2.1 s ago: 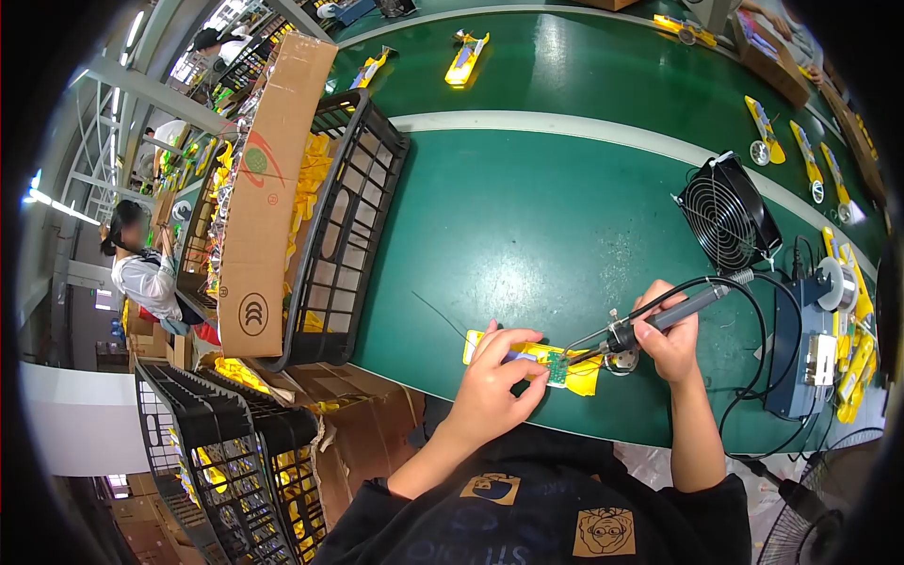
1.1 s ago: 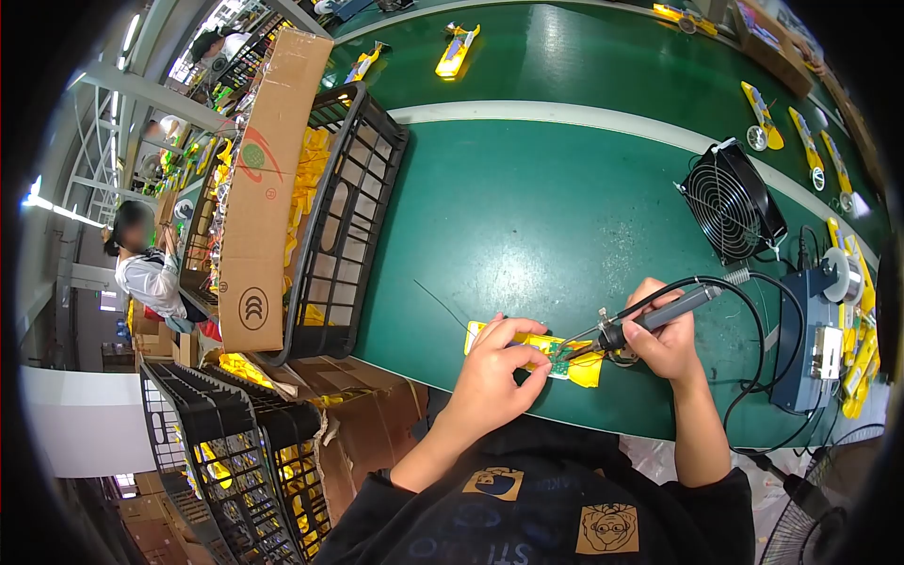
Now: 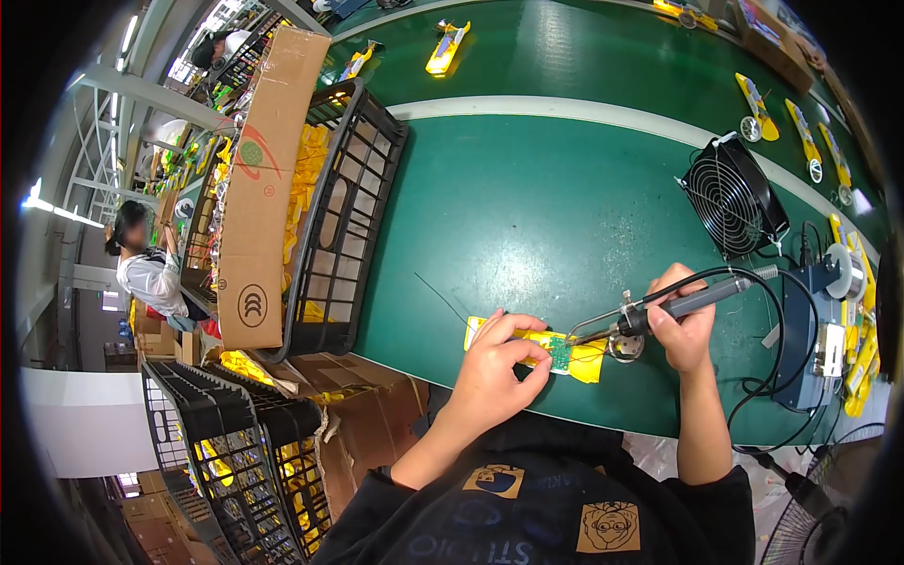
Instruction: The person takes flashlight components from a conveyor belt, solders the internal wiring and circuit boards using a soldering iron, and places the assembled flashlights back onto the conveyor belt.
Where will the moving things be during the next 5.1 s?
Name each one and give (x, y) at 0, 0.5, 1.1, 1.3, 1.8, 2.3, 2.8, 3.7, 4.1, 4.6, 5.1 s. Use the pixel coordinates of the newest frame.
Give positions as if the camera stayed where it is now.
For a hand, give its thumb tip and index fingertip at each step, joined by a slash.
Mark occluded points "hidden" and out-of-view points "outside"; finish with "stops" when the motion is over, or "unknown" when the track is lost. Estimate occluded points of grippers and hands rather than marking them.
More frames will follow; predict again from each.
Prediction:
gray soldering iron with solder feeder: (667, 311) (673, 303) (681, 292) (676, 289) (671, 297) (649, 319) (644, 321) (644, 321) (644, 321) (661, 309) (666, 296)
left hand: (545, 361)/(543, 357) (544, 362)/(544, 356) (440, 314)/(434, 298) (448, 306)/(450, 287) (521, 372)/(519, 364) (530, 372)/(530, 366) stops
right hand: (654, 312)/(659, 307) (657, 307)/(664, 301) (676, 288)/(681, 281) (676, 284)/(679, 277) (671, 292)/(674, 285) (638, 322)/(643, 318) (627, 326)/(634, 325) (628, 326)/(634, 325) (626, 326)/(634, 327) (651, 310)/(658, 302) (661, 293)/(666, 290)

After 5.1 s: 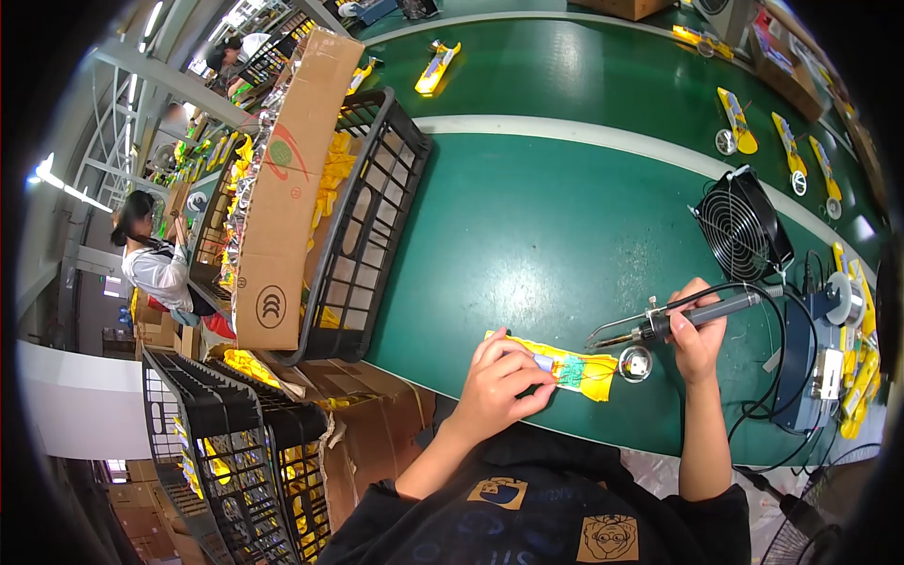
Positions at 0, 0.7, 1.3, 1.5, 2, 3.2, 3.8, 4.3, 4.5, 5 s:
gray soldering iron with solder feeder: (678, 321) (723, 285) (721, 281) (724, 280) (731, 285) (738, 285) (724, 292) (748, 290) (731, 281) (731, 289)
yellow flashlight shell with circuit board: (554, 366) (558, 371) (545, 46) (541, 57) (501, 67) stops
yellow flashlight shell with circuit board: (736, 120) (736, 120) (736, 120) (736, 120) (736, 114) (556, 279) (552, 326) (539, 342) (545, 363) (558, 357)
left hand: (546, 384)/(546, 379) (528, 375)/(553, 341) (553, 58)/(530, 56) (551, 71)/(526, 69) (748, 117)/(714, 111) (535, 265)/(573, 263) (540, 331)/(525, 288) (522, 373)/(524, 328) (516, 382)/(531, 348) (534, 371)/(537, 345)
right hand: (674, 318)/(678, 315) (710, 272)/(714, 275) (707, 267)/(710, 272) (712, 267)/(716, 273) (718, 271)/(720, 277) (732, 273)/(729, 280) (722, 277)/(718, 279) (746, 277)/(741, 279) (730, 271)/(730, 275) (732, 272)/(731, 277)

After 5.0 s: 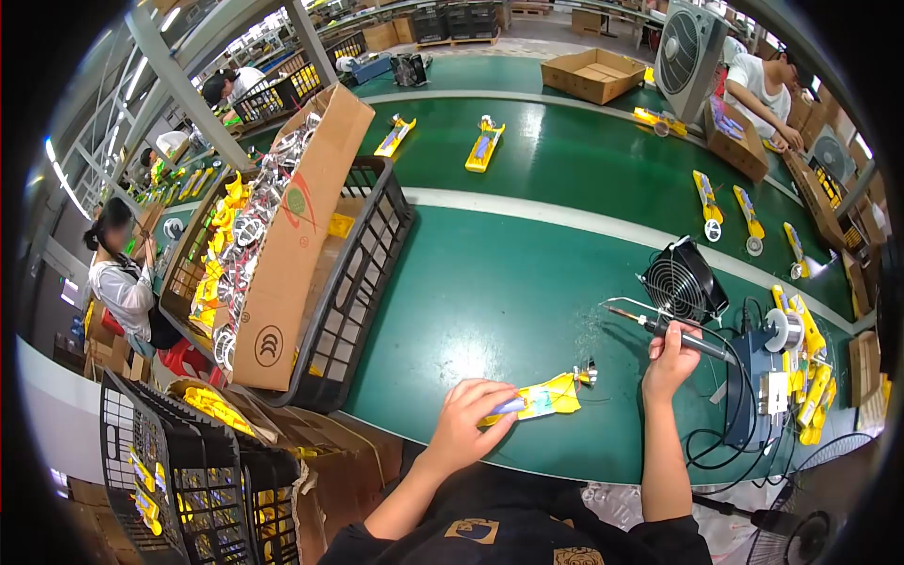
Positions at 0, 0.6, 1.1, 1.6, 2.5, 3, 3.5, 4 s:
gray soldering iron with solder feeder: (675, 336) (666, 345) (639, 363) (627, 370) (623, 372) (636, 365) (647, 353) (650, 348)
left hand: (510, 415)/(512, 393) (531, 410)/(532, 405) (529, 411)/(529, 403) (534, 410)/(528, 406) (529, 408)/(526, 403) (529, 407)/(528, 402) (529, 411)/(529, 402) (470, 457)/(484, 444)
right hand: (675, 323)/(675, 327) (669, 333)/(669, 334) (628, 363)/(631, 359) (608, 373)/(615, 371) (607, 375)/(613, 373) (627, 362)/(631, 359) (645, 345)/(648, 346) (651, 339)/(652, 340)

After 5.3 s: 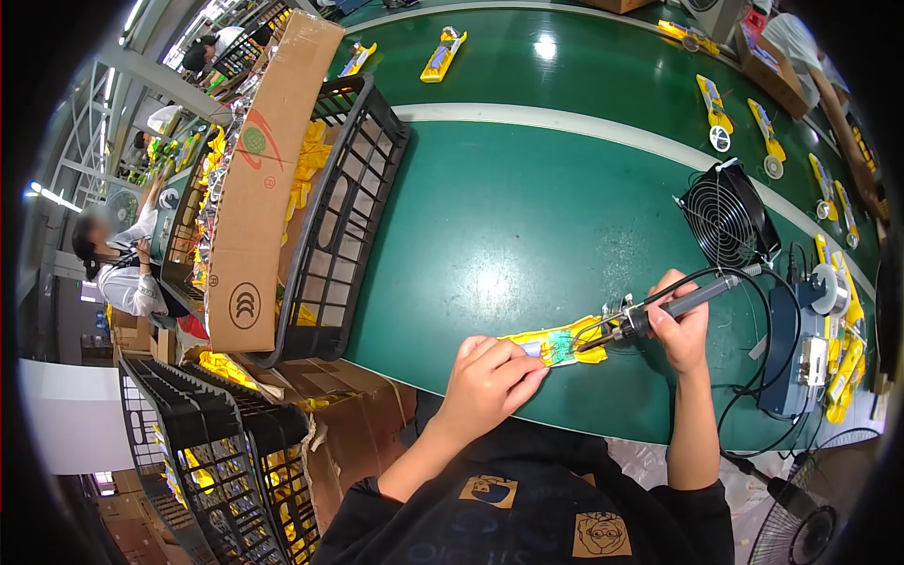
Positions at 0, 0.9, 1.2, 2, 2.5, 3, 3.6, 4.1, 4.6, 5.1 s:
gray soldering iron with solder feeder: (664, 312) (657, 315) (656, 315) (677, 296) (696, 273) (710, 265) (714, 267) (715, 267) (719, 265) (733, 272)
yellow flashlight shell with circuit board: (542, 346) (542, 347) (542, 347) (543, 347) (545, 349) (522, 74) (504, 63) stops
yellow flashlight shell with circuit board: (713, 103) (713, 103) (713, 103) (713, 103) (713, 103) (713, 103) (713, 103) (687, 91) (605, 160) (535, 358)
right hand: (651, 313)/(656, 308) (639, 321)/(651, 308) (642, 318)/(650, 313) (676, 286)/(678, 285) (697, 261)/(696, 265) (701, 252)/(700, 259) (707, 257)/(707, 260) (708, 255)/(705, 261) (714, 251)/(711, 260) (731, 257)/(724, 263)

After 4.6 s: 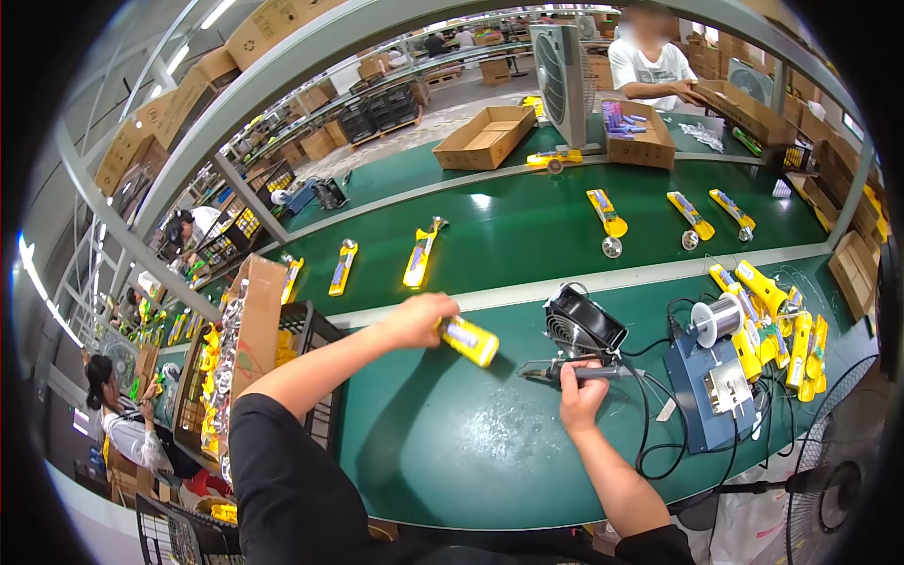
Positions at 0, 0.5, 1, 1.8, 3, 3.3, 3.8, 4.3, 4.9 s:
gray soldering iron with solder feeder: (575, 373) (587, 373) (576, 382) (574, 384) (567, 383) (563, 387) (551, 410) (524, 434) (521, 435)
yellow flashlight shell with circuit board: (463, 336) (438, 479) (443, 463) (464, 483) stops
left hand: (440, 337)/(455, 318) (438, 461)/(457, 456) (447, 486)/(423, 453) (458, 501)/(456, 473) (459, 486)/(459, 482) stops
right hand: (565, 366)/(568, 372) (578, 364)/(578, 369) (565, 375)/(567, 379) (566, 374)/(569, 377) (562, 373)/(565, 377) (559, 377)/(563, 382) (545, 402)/(551, 399) (515, 439)/(522, 436) (510, 442)/(516, 437)

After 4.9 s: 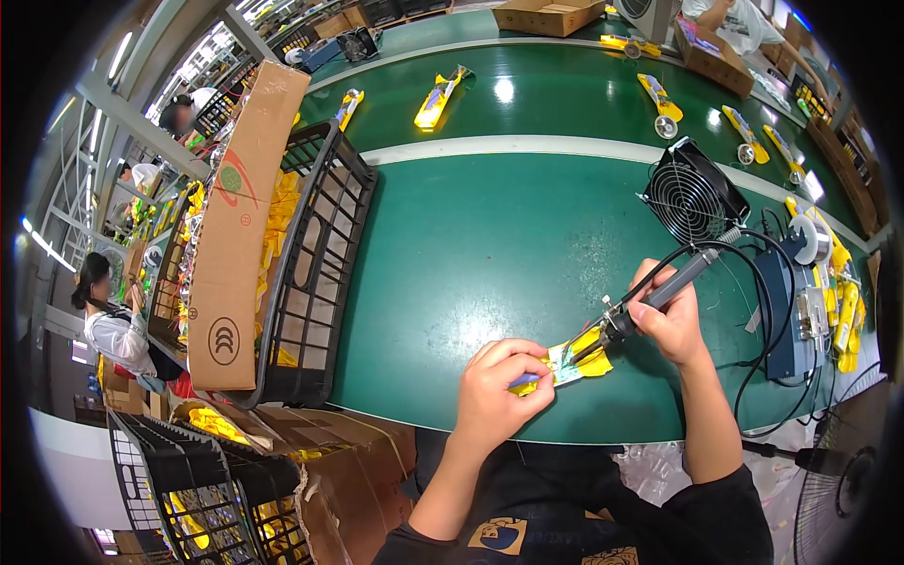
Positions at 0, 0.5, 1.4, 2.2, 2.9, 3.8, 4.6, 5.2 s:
gray soldering iron with solder feeder: (650, 304) (649, 303) (669, 275) (676, 260) (675, 259) (654, 298) (652, 299) (669, 281)
right hand: (636, 312)/(639, 307) (635, 313)/(639, 306) (668, 266)/(664, 267) (672, 248)/(673, 248) (673, 246)/(671, 251) (645, 303)/(645, 300) (640, 307)/(642, 301) (667, 274)/(662, 273)

